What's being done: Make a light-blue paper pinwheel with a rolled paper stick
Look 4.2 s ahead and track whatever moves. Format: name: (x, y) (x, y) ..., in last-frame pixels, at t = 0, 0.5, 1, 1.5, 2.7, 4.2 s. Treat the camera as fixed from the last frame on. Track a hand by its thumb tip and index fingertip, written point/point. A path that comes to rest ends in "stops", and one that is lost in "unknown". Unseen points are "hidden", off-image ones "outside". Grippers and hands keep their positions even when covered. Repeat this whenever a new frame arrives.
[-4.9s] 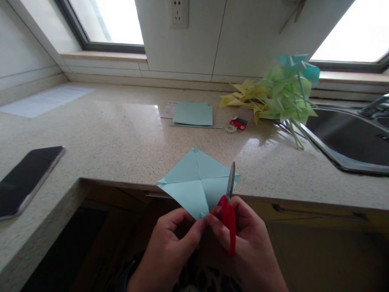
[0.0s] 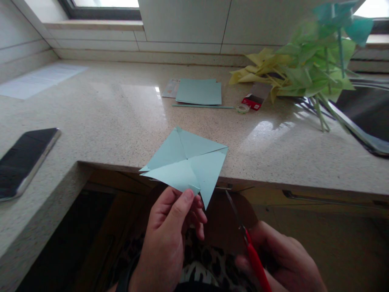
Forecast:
light-blue paper square with diagonal cuts: (187, 160) (197, 161) (204, 168) (206, 173) (203, 139) (204, 132)
red-handled scissors: (248, 239) (243, 229) (254, 204) (258, 211) (292, 144) (288, 131)
left hand: (195, 188)/(197, 201) (208, 194)/(208, 212) (224, 219)/(220, 217) (218, 217)/(218, 218) (176, 138)/(175, 133) (202, 172)/(207, 150)
right hand: (234, 253)/(250, 267) (230, 239)/(250, 255) (229, 215)/(239, 221) (223, 227)/(238, 227) (295, 146)/(292, 149) (251, 100)/(262, 81)

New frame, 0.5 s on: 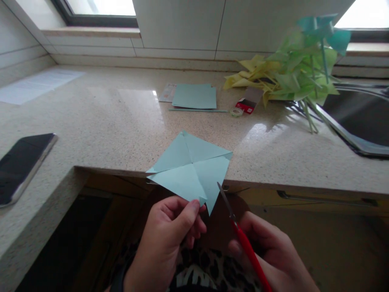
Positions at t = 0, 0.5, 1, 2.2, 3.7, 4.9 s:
light-blue paper square with diagonal cuts: (192, 164) (199, 170) (200, 174) (198, 142) stops
red-handled scissors: (237, 229) (247, 205) (253, 216) (287, 144) (274, 127) (274, 127)
small red thumbtack box: (246, 105) (246, 105) (246, 105) (246, 105) (245, 98) (240, 93)
left hand: (203, 196)/(203, 214) (218, 219)/(215, 218) (212, 217)/(212, 219) (172, 142)/(171, 136) (198, 174)/(202, 153) (189, 178)/(201, 156)
right hand: (224, 239)/(244, 255) (222, 215)/(232, 221) (216, 227)/(232, 227) (285, 148)/(282, 151) (244, 104)/(254, 86) (240, 108)/(244, 92)

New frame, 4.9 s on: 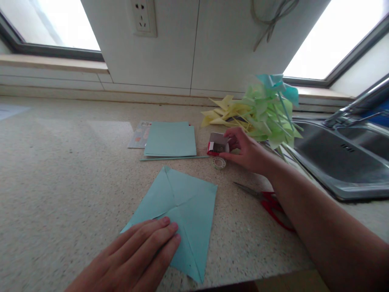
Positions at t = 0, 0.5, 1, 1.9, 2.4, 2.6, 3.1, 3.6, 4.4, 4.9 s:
metal thumbtack: hidden hidden hidden hidden hidden (222, 138) (198, 174) (199, 174) (205, 162) (205, 160)
left hand: (165, 279)/(180, 240) (179, 289)/(181, 242) (184, 291)/(181, 242) (181, 281)/(182, 243) (180, 282)/(182, 244) (182, 284)/(182, 241) (178, 282)/(180, 241) (178, 283)/(180, 242) (178, 282)/(179, 243) (179, 288)/(180, 247)
right hand: (220, 154)/(222, 138) (224, 145)/(220, 149) (224, 148)/(217, 150) (218, 149)/(219, 147) (223, 140)/(222, 144) (223, 136)/(221, 140) (199, 172)/(197, 173) (200, 173)/(201, 176) (208, 166)/(206, 164) (207, 164)/(203, 159)

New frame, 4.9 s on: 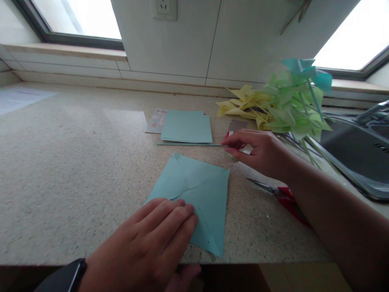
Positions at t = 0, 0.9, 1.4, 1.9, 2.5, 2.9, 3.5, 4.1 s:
metal thumbtack: (223, 146) (213, 189) (213, 189) (211, 187) (209, 181) (209, 182) (202, 197) (193, 198)
left hand: (199, 259)/(198, 224) (197, 251)/(198, 222) (195, 248)/(196, 221) (197, 253)/(199, 223) (196, 254)/(197, 223) (195, 252)/(198, 223) (181, 218)/(191, 205) (184, 203)/(190, 203)
right hand: (226, 150)/(221, 146) (214, 191)/(210, 184) (221, 191)/(222, 195) (217, 191)/(216, 194) (213, 185)/(216, 184) (212, 182)/(213, 184) (200, 197)/(203, 199) (192, 197)/(196, 200)

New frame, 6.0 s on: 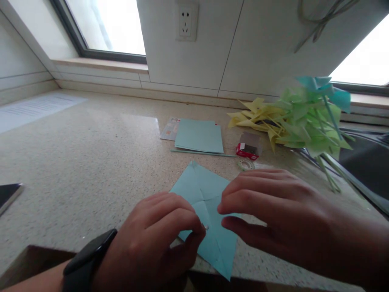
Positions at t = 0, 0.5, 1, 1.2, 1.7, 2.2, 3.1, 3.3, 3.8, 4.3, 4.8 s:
light-blue paper square with diagonal cuts: (204, 201) (204, 201) (204, 200) (201, 202) (199, 205) (197, 202) (199, 203) (199, 203) (193, 191) stops
metal thumbtack: (206, 229) (205, 219) (219, 194) (218, 196) (220, 209) (203, 223) (204, 217) (204, 218) hidden hidden hidden
left hand: (194, 225)/(201, 238) (194, 216)/(200, 228) (214, 253)/(217, 250) (217, 254)/(216, 255) (199, 223)/(202, 223) (196, 223)/(198, 217) (196, 225)/(198, 220) (196, 227)/(199, 220) (188, 223)/(199, 220) (188, 232)/(204, 231) (187, 230)/(202, 229)

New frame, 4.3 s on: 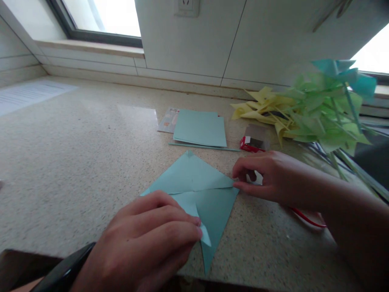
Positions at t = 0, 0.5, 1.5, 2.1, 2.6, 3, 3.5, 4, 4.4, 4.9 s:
light-blue paper square with diagonal cuts: (194, 191) (195, 192) (193, 192) (199, 197) (204, 197) (205, 197) (208, 195) stops
left hand: (186, 238)/(205, 238) (185, 236)/(203, 236) (188, 237)/(204, 237) (193, 246)/(206, 247) (196, 252)/(211, 255) (194, 242)/(210, 249) (199, 237)/(210, 244) (197, 234)/(209, 241) (193, 229)/(208, 236) (197, 237)/(207, 245)
right hand: (236, 185)/(236, 184) (237, 191)/(229, 191) (223, 197)/(221, 186) (227, 217)/(218, 206) (221, 221)/(227, 219) (215, 229)/(221, 229) (218, 233)/(221, 231) (218, 242)/(219, 238) stops

